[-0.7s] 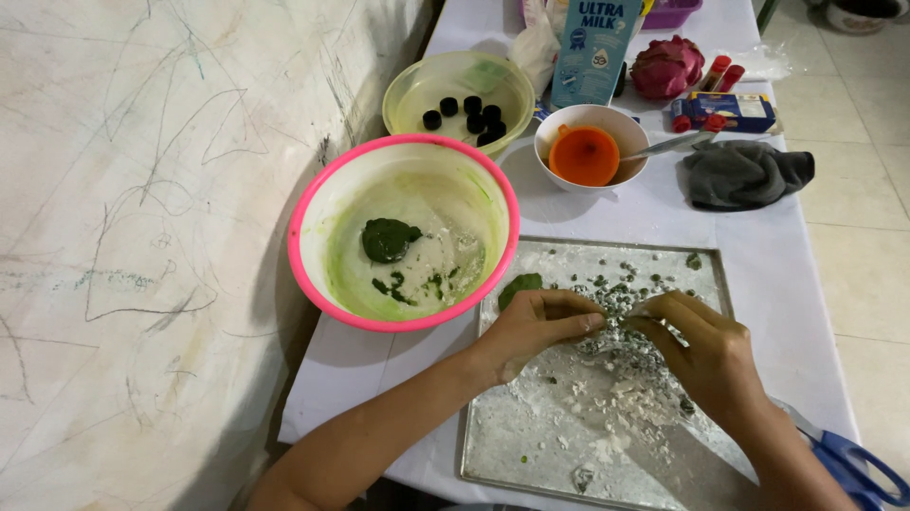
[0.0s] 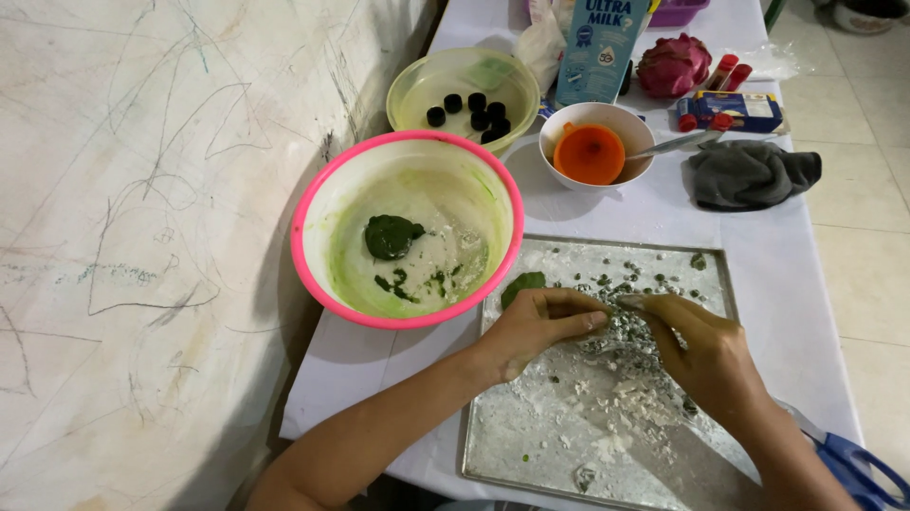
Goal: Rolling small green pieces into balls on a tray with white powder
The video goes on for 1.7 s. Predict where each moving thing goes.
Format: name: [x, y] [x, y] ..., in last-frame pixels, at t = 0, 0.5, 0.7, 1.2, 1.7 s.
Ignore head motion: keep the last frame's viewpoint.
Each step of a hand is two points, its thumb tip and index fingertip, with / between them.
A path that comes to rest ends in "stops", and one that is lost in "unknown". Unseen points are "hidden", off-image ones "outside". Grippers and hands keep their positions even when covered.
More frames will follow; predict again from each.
right hand: [647, 319]/[633, 298] [643, 319]/[646, 309] [649, 318]/[647, 306] [634, 330]/[626, 302] [620, 345]/[624, 331]

